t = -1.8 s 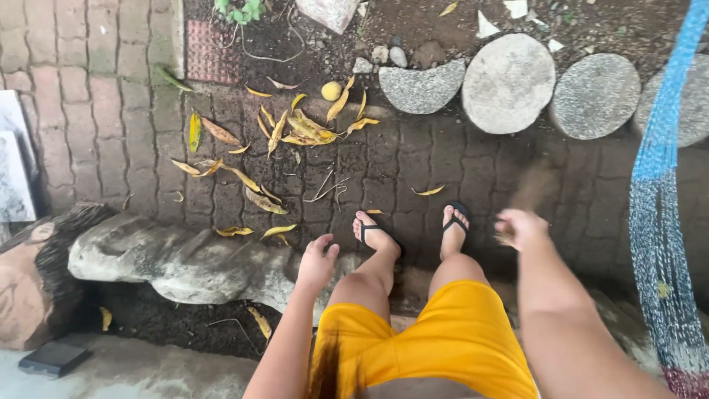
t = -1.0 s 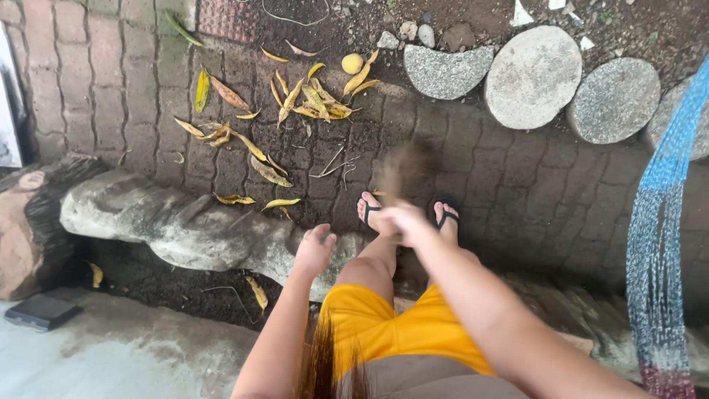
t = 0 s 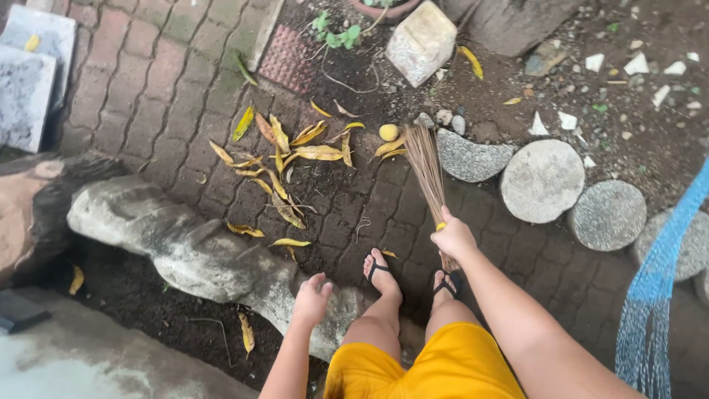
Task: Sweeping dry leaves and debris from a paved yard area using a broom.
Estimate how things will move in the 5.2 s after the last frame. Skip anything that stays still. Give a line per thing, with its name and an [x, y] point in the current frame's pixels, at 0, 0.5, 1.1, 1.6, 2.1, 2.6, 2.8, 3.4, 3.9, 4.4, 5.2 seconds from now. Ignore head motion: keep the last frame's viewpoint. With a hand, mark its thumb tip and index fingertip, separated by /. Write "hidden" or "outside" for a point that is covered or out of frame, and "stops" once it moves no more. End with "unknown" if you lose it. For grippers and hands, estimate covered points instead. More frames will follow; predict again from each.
stick broom with yellow band: [431, 188] [418, 228] [540, 153] [509, 133] [501, 106] [509, 111] [475, 142] [459, 135] [436, 208] [384, 231] [357, 167]
curved yellow leaf: [472, 61] [472, 61] [472, 61] [472, 61] [467, 62] [452, 81] [367, 115] hidden hidden hidden hidden
left hand: [331, 283]/[324, 274] [324, 304]/[317, 296] [349, 286]/[341, 278] [389, 242]/[379, 236] [393, 239]/[382, 235] [396, 259]/[385, 253] [391, 262]/[381, 256] [358, 290]/[348, 285] [356, 296]/[348, 290] [343, 311]/[334, 302] [388, 305]/[378, 302]
right hand: [435, 238]/[446, 205] [405, 256]/[410, 244] [533, 189]/[552, 161] [529, 177]/[534, 146] [528, 142]/[520, 109] [514, 150]/[521, 122] [512, 192]/[507, 154] [501, 161]/[482, 146] [446, 250]/[444, 233] [383, 250]/[383, 240] [402, 199]/[391, 166]

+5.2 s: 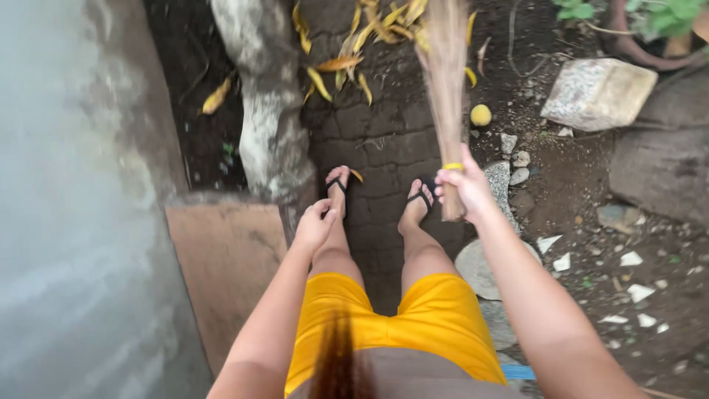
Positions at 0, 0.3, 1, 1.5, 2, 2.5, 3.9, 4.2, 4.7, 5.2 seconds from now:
stick broom with yellow band: [449, 111] [372, 242] [396, 208] [374, 146] [394, 62] [168, 95] outside outside [47, 59] [106, 27]
pile of dry yellow leaves: [382, 24] [382, 24] [382, 24] outside outside outside stops
yellow-brown dry leaf: [217, 95] [217, 95] [217, 95] [217, 95] [217, 95] [217, 95] [217, 95] [184, 95] [83, 115] [33, 118]
left hand: [334, 213]/[329, 203] [356, 255]/[344, 241] [340, 275]/[330, 266] [318, 260]/[310, 250] [227, 211]/[220, 203] [216, 202]/[211, 199] [212, 153]/[211, 162] [212, 155]/[212, 163] [238, 194]/[240, 198] [220, 205]/[219, 203]
right hand: [442, 174]/[465, 144] [396, 268]/[397, 246] [421, 227]/[419, 209] [391, 192]/[401, 166] [398, 118]/[411, 99] [230, 118]/[216, 71] outside outside [68, 21]/[54, 33] outside

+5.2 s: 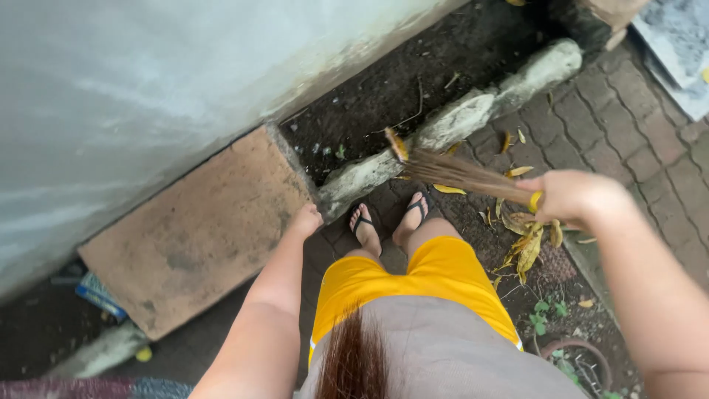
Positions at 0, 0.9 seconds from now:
stick broom with yellow band: [482, 181] [471, 154]
left hand: [322, 212]/[317, 204] [403, 153]/[396, 132]
right hand: [546, 222]/[515, 189] [445, 178]/[451, 175]

